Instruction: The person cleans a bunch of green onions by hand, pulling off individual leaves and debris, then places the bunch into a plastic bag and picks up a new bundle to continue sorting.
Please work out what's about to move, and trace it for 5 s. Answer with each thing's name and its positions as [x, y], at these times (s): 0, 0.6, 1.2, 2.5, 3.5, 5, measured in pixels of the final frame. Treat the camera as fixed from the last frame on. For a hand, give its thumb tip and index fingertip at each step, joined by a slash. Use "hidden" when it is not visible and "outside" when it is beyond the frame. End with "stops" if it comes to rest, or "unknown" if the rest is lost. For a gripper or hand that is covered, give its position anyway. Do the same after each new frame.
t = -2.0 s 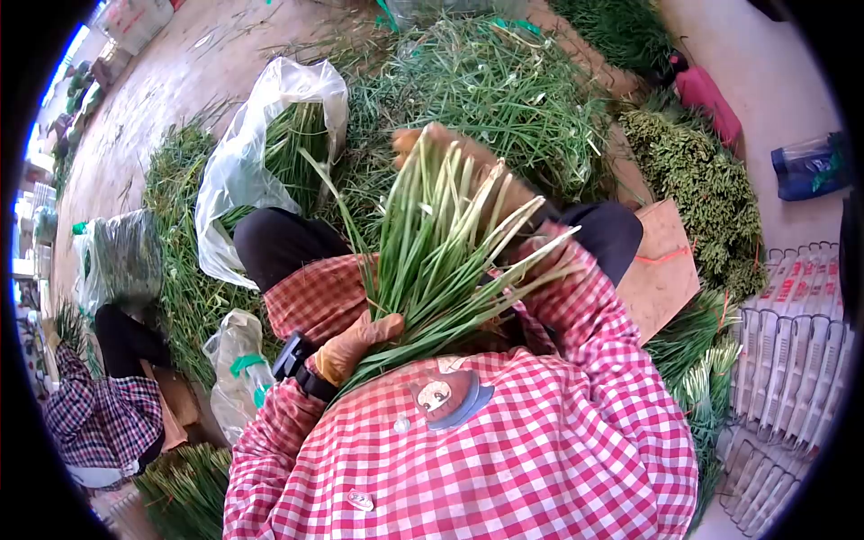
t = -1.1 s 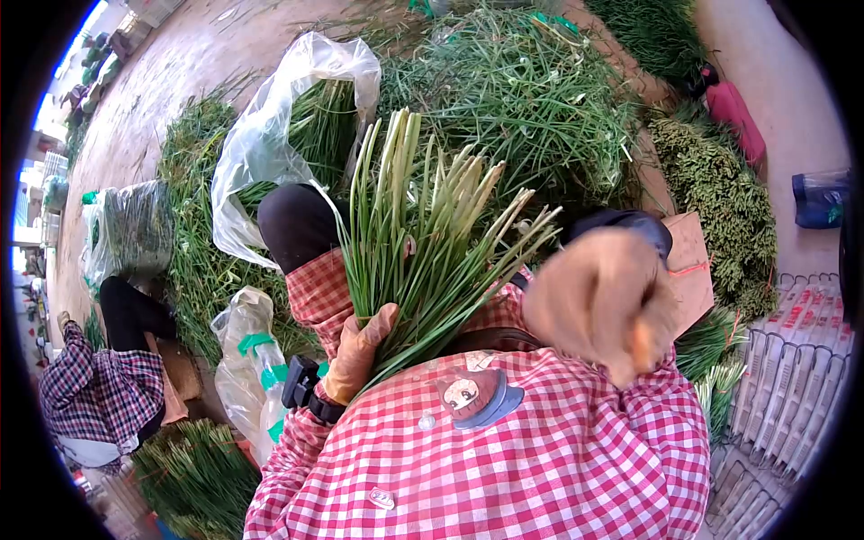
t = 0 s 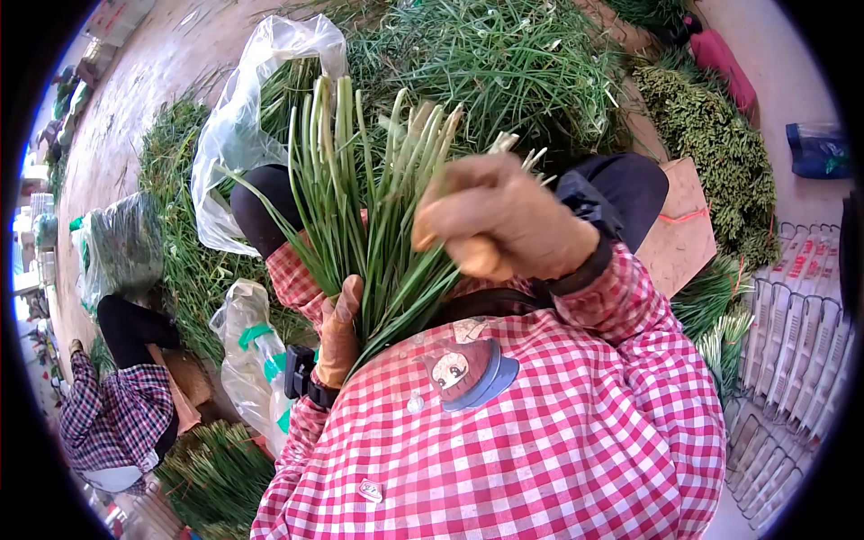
bunch of green onions: [378, 223] [364, 223] [364, 238] [383, 238] [352, 244] [361, 232]
left hand: [349, 294]/[354, 276] [337, 295]/[345, 273] [323, 292]/[349, 271] [356, 308]/[355, 292] [345, 310]/[329, 281] [327, 276]/[358, 233]
right hand: [437, 212]/[431, 228] [417, 241]/[443, 184] [504, 45]/[510, 29] [476, 64]/[482, 76] [446, 153]/[444, 116] [580, 335]/[549, 348]

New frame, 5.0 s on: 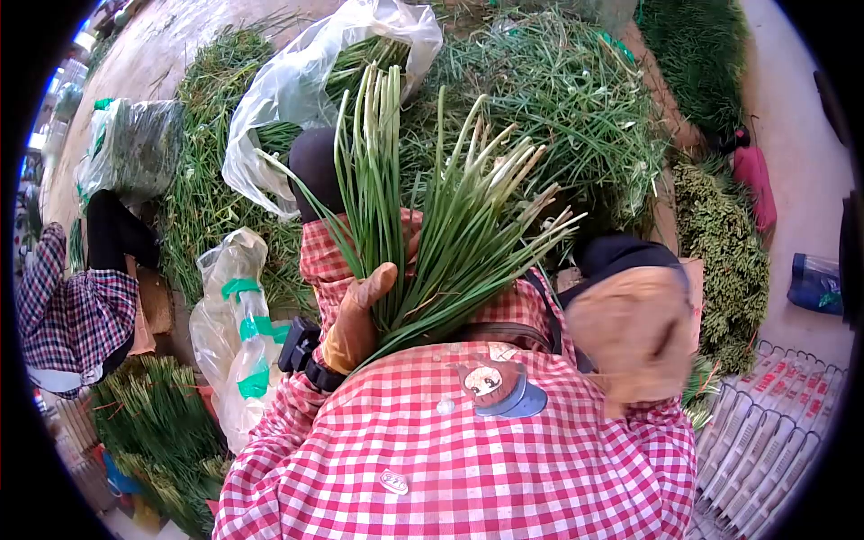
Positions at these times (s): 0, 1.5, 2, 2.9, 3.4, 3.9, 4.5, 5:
bunch of green onions: [429, 236] [472, 246] [463, 252] [430, 233] [446, 236] [451, 234] [440, 267] [441, 243]
left hand: [388, 268]/[418, 234] [435, 305]/[444, 281] [406, 280]/[420, 272] [381, 267]/[424, 257] [396, 281]/[431, 259] [401, 286]/[413, 273] [403, 289]/[413, 274] [331, 269]/[393, 254]
right hand: [637, 383]/[616, 388] [439, 155]/[433, 115] [447, 149]/[445, 157] [483, 230]/[488, 251] [482, 158]/[484, 125] [666, 77]/[631, 47] [433, 191]/[447, 182] [553, 281]/[556, 263]

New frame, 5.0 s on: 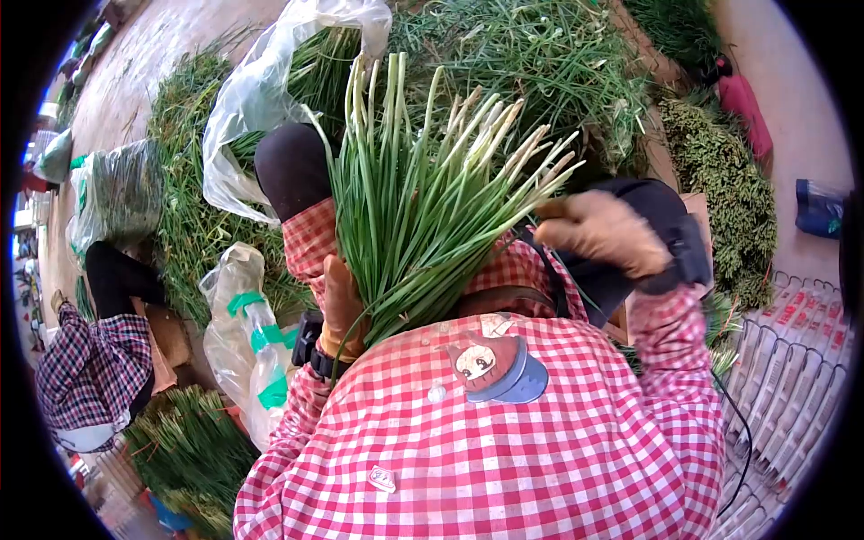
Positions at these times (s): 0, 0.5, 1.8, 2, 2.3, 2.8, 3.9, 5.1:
bunch of green onions: [419, 216] [452, 211] [429, 163] [461, 121] [506, 75] [657, 87] [612, 218] [630, 234]
left hand: [312, 264]/[371, 236] [407, 305]/[418, 264] [367, 193]/[427, 189] [442, 179]/[435, 153] [505, 165]/[490, 109] [461, 182]/[454, 172] [541, 172]/[536, 164] [420, 147]/[393, 147]
right hand: [539, 234]/[543, 215] [561, 77]/[547, 74] [477, 237]/[458, 227] [454, 186]/[435, 168] [480, 97]/[468, 88] [643, 101]/[622, 93] [596, 290]/[589, 262] [620, 295]/[608, 257]

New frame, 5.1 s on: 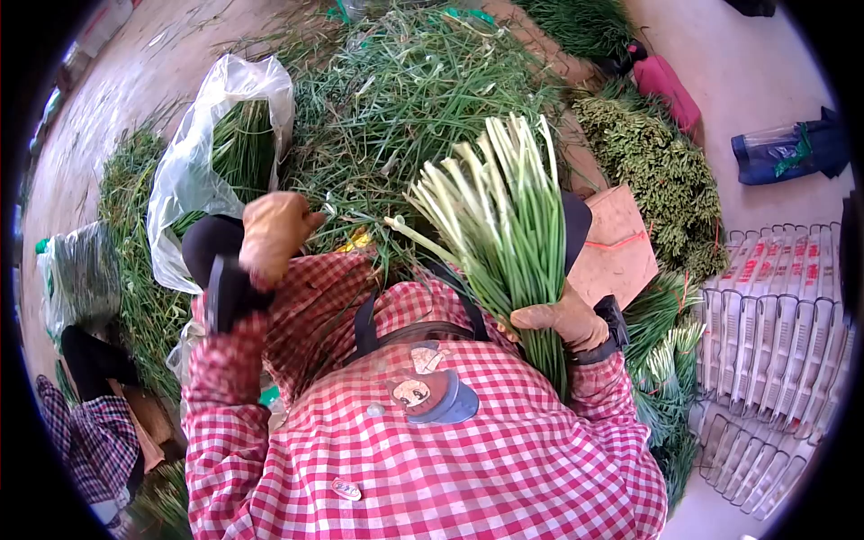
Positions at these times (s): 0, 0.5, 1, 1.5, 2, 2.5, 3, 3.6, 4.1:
bunch of green onions: [516, 256] [492, 251] [475, 260] [479, 258] [474, 256] [464, 244] [450, 243] [389, 233] [353, 222]
left hand: [318, 216]/[296, 220] [409, 255]/[414, 226] [414, 250]/[398, 254] [355, 202]/[362, 175] [392, 203]/[390, 202] [370, 256]/[376, 273] [408, 269]/[414, 260] [347, 172]/[350, 127] [297, 114]/[307, 59]
right hand: [514, 317]/[501, 283] [507, 301]/[474, 267] [486, 315]/[468, 277] [494, 312]/[478, 275] [484, 322]/[463, 279] [480, 292]/[466, 266] [465, 293]/[452, 255] [409, 275]/[393, 244] [368, 188]/[376, 179]

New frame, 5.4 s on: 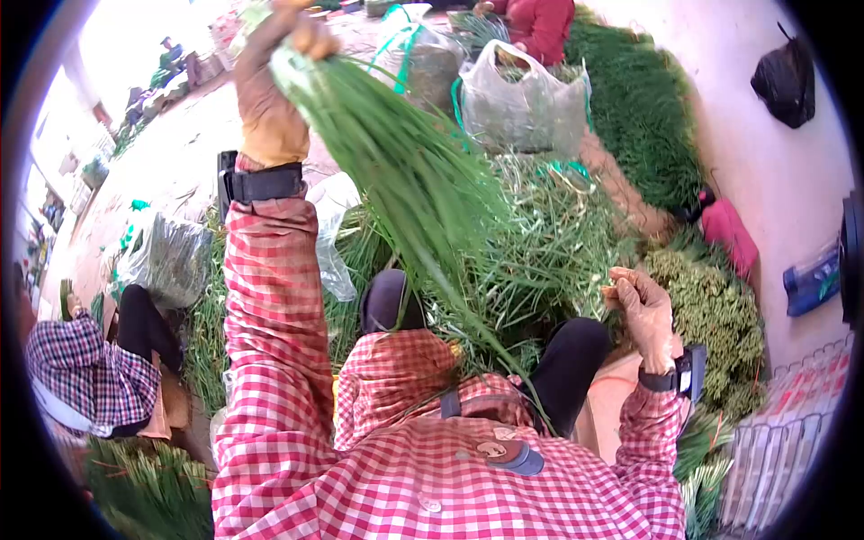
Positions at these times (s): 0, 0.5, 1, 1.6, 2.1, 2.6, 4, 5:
bunch of green onions: [385, 162] [352, 183] [318, 205] [416, 313] [406, 303] [391, 298] [390, 300] [373, 309]
left hand: [281, 17]/outside [297, 63]/[318, 58] [246, 90]/[264, 88] [483, 366]/[483, 357] [499, 375]/[503, 367] [485, 354]/[482, 343] [502, 370]/[494, 361] [497, 370]/[494, 354]
right hand: [622, 278]/[616, 270] [403, 245]/[347, 221] [411, 287]/[390, 274] [462, 317]/[472, 299] [437, 316]/[449, 306] [400, 331]/[396, 330] [431, 241]/[422, 211] [368, 253]/[379, 239]

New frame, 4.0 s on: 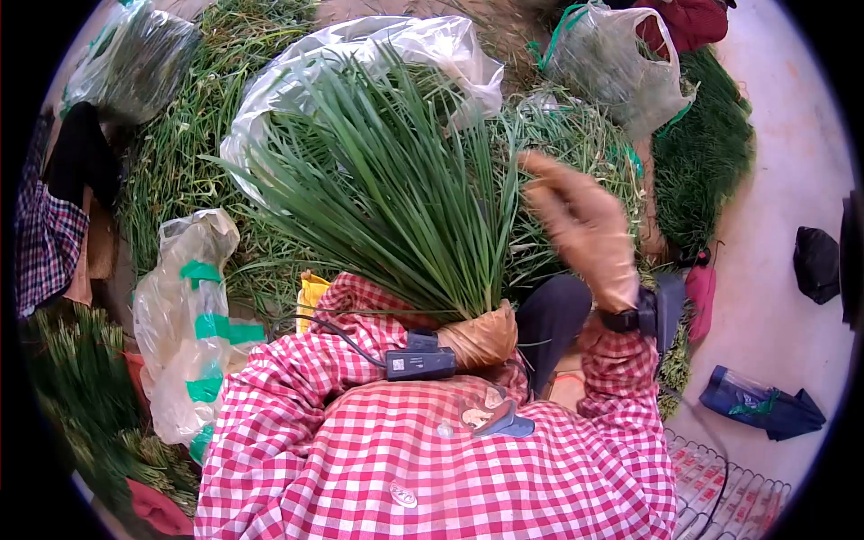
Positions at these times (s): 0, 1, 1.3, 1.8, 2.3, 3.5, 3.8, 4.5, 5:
bunch of green onions: [405, 202] [384, 208] [406, 218] [427, 212] [419, 203] [422, 198] [412, 191] [578, 43] [676, 163]
right hand: [544, 196]/[550, 153] [432, 152]/[445, 136] [537, 145]/[561, 132] [494, 224]/[513, 204] [534, 123]/[539, 136] [691, 46]/[648, 38] [584, 195]/[587, 207] [530, 365]/[518, 330] [698, 400]/[701, 381]

